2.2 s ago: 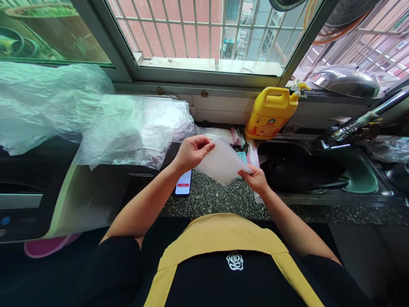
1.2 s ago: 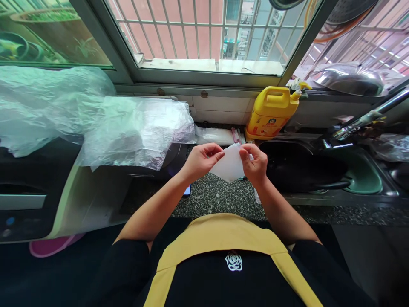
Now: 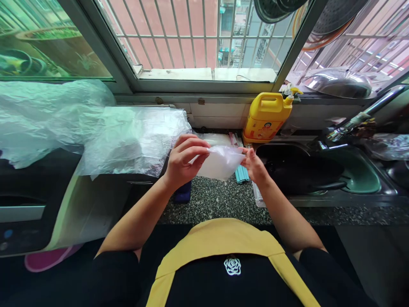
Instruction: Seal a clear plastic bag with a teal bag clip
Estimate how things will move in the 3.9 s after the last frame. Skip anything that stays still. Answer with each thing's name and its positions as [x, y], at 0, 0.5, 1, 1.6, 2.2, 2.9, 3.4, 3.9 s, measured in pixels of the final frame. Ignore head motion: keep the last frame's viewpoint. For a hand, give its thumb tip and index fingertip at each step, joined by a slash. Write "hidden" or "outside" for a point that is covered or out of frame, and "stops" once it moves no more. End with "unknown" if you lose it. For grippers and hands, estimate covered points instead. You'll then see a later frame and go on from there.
clear plastic bag with white contents: [220, 163] [198, 170] [197, 169] [209, 176] [210, 183] [212, 188] [211, 189] [205, 182]
left hand: [210, 154]/[210, 155] [185, 160]/[185, 161] [176, 159]/[177, 160] [195, 173]/[196, 174] [202, 178]/[205, 179] [218, 175]/[216, 168] [214, 167]/[210, 171] [206, 163]/[205, 167]

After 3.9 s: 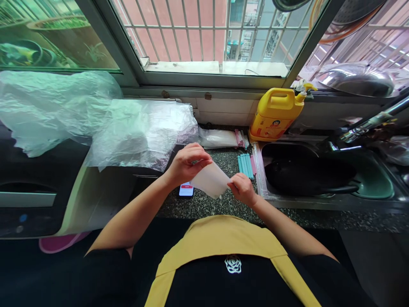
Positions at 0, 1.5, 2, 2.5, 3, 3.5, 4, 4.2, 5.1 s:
clear plastic bag with white contents: [211, 180] [221, 195] [219, 196] [220, 198] [221, 199] [225, 198] [227, 197] [229, 194] [226, 192]
left hand: [213, 161]/[211, 164] [228, 181]/[228, 180] [220, 188]/[221, 188] [219, 178]/[221, 183] [226, 190]/[225, 188] [226, 190]/[227, 179] [224, 195]/[233, 196] [224, 197]/[233, 201] [222, 190]/[233, 191]
right hand: [228, 183]/[229, 187] [232, 182]/[232, 187] [232, 180]/[234, 186] [233, 184]/[236, 192] [234, 185]/[237, 192] [236, 182]/[239, 187] [235, 184]/[238, 188] [235, 184]/[238, 188] [233, 179]/[237, 184]

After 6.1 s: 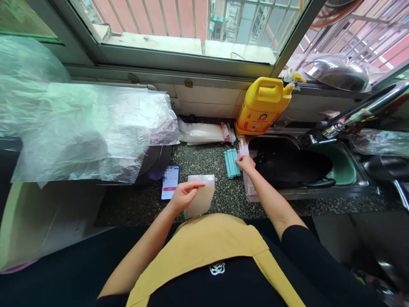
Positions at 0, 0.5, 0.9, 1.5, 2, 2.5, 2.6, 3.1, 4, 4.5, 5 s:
clear plastic bag with white contents: [201, 196] [200, 195] [201, 195] [204, 196] [205, 197] [199, 197] [199, 198] [199, 200] [187, 199] [194, 197] [196, 200]
teal bag clip: hidden hidden [236, 157] [239, 156] [221, 171] [210, 186] [210, 186] [213, 189] [199, 183] [204, 182] [205, 185]
left hand: [197, 188]/[205, 186] [196, 187]/[203, 186] [197, 188]/[205, 186] [200, 189]/[209, 186] [203, 189]/[212, 186] [202, 188]/[207, 186] [203, 189]/[207, 187] [203, 185]/[205, 192] [191, 180]/[191, 186] [195, 178]/[198, 184] [198, 180]/[199, 186]
right hand: [236, 161]/[237, 162] [237, 161]/[238, 162] [236, 161]/[239, 162] [237, 158]/[240, 158] [225, 178]/[222, 176] [221, 190]/[215, 185] [220, 190]/[215, 186] [219, 192]/[218, 188] [203, 185]/[204, 183] [209, 184]/[209, 182] [213, 187]/[211, 186]

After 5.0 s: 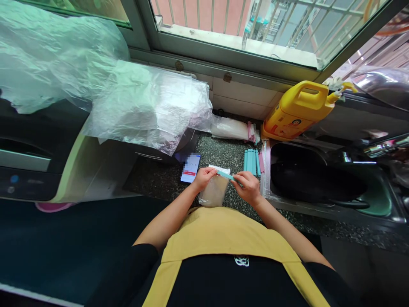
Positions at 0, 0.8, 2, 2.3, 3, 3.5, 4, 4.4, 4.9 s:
teal bag clip: [226, 176] [226, 177] [231, 175] [241, 177] [249, 176] [251, 174] [253, 174] [256, 179] [256, 182]
left hand: [220, 170]/[219, 176] [220, 171]/[219, 177] [218, 170]/[218, 174] [218, 169]/[219, 174] [213, 165]/[213, 170] [212, 163]/[213, 168] [213, 162]/[214, 167] [217, 164]/[217, 170] [218, 166]/[219, 172]
right hand: [233, 179]/[231, 178] [234, 181]/[232, 180] [240, 180]/[238, 177] [247, 178]/[247, 176] [263, 176]/[263, 175] [269, 177]/[268, 175] [263, 176]/[264, 174] [252, 179]/[253, 176] [254, 183]/[254, 181]

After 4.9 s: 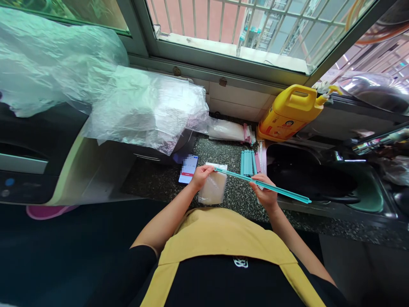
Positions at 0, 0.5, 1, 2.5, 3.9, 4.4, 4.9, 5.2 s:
clear plastic bag with white contents: [213, 185] [222, 183] [225, 183] [227, 188] [220, 184] stops
teal bag clip: [252, 181] [257, 172] [248, 176] [247, 177] [243, 178] [242, 179] [240, 179] [238, 179]
left hand: [216, 166]/[217, 172] [222, 176]/[227, 176] [224, 177]/[231, 178] [226, 177]/[231, 177] [220, 168]/[217, 171] stops
right hand: [251, 182]/[251, 180] [254, 172]/[254, 171] [243, 175]/[243, 172] [242, 172]/[241, 175] [239, 174]/[238, 174] [236, 175]/[237, 176] [235, 177]/[235, 178] [237, 181]/[237, 176]

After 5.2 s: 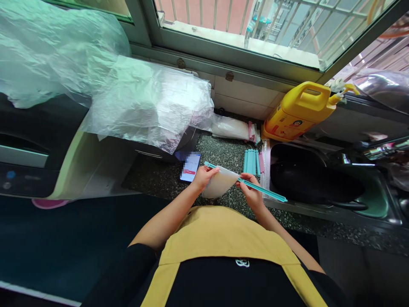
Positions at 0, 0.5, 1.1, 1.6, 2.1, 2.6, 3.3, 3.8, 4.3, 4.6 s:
clear plastic bag with white contents: [220, 183] [223, 184] [223, 186] [225, 185] [227, 185] [223, 184] [231, 180] [230, 181] [228, 185] [228, 185]
teal bag clip: [242, 180] [244, 182] [230, 177] [232, 180] [229, 177] [230, 174] [234, 172] [233, 173] [232, 178] [232, 178]
left hand: [222, 169]/[219, 172] [224, 169]/[220, 174] [227, 173]/[224, 175] [228, 174]/[226, 177] [231, 179]/[226, 181] [215, 171]/[215, 168] [230, 172]/[227, 170] [230, 170]/[226, 171] [232, 174]/[229, 175] [231, 174]/[228, 174]
right hand: [240, 182]/[241, 176] [244, 185]/[243, 179] [244, 188]/[242, 186] [244, 186]/[243, 180] [243, 183]/[242, 183] [244, 181]/[243, 181] [248, 179]/[248, 179] [243, 183]/[245, 181] [235, 178]/[234, 180] [237, 178]/[236, 181]

